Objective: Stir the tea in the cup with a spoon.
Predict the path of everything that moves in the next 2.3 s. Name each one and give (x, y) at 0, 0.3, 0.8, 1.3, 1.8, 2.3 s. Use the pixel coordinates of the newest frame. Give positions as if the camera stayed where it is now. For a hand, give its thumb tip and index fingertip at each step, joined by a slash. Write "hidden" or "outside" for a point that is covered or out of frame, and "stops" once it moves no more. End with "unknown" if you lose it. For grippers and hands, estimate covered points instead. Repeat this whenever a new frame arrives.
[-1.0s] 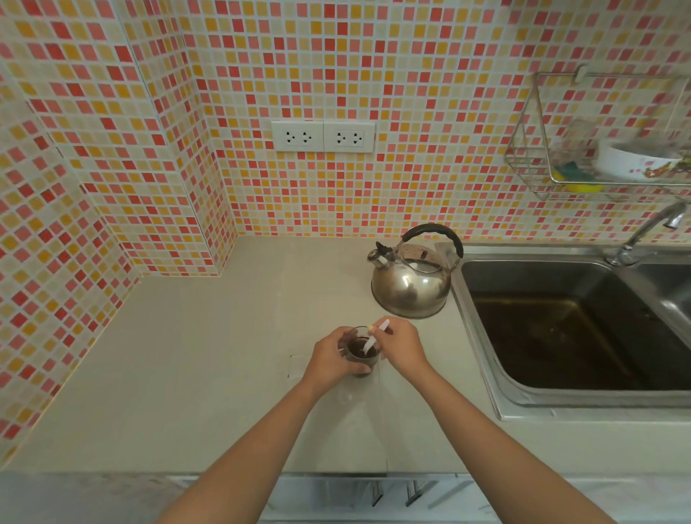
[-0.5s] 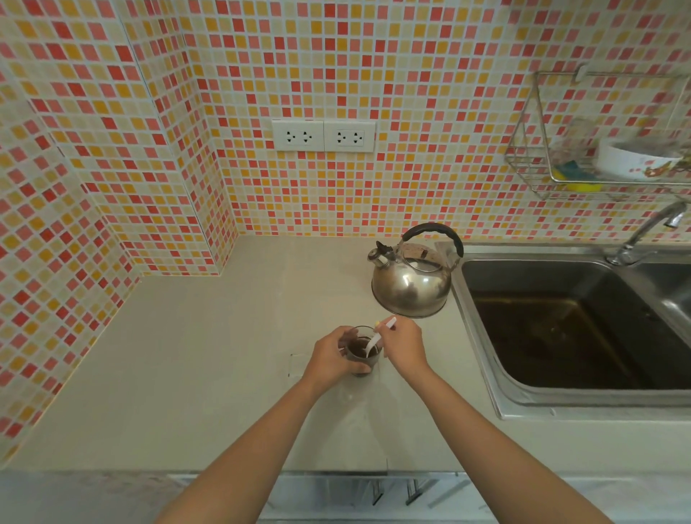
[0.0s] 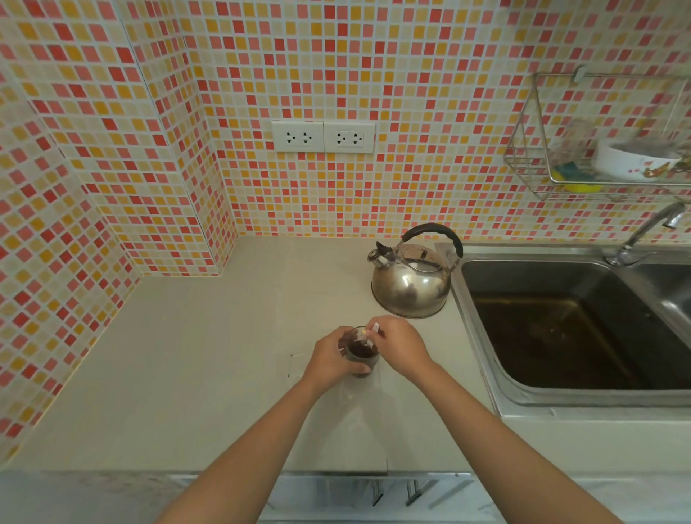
right hand: (369, 329)/(367, 335) (373, 328)/(372, 339) (369, 325)/(369, 336) (372, 324)/(371, 338) (374, 326)/(372, 335) (380, 332)/(382, 342)

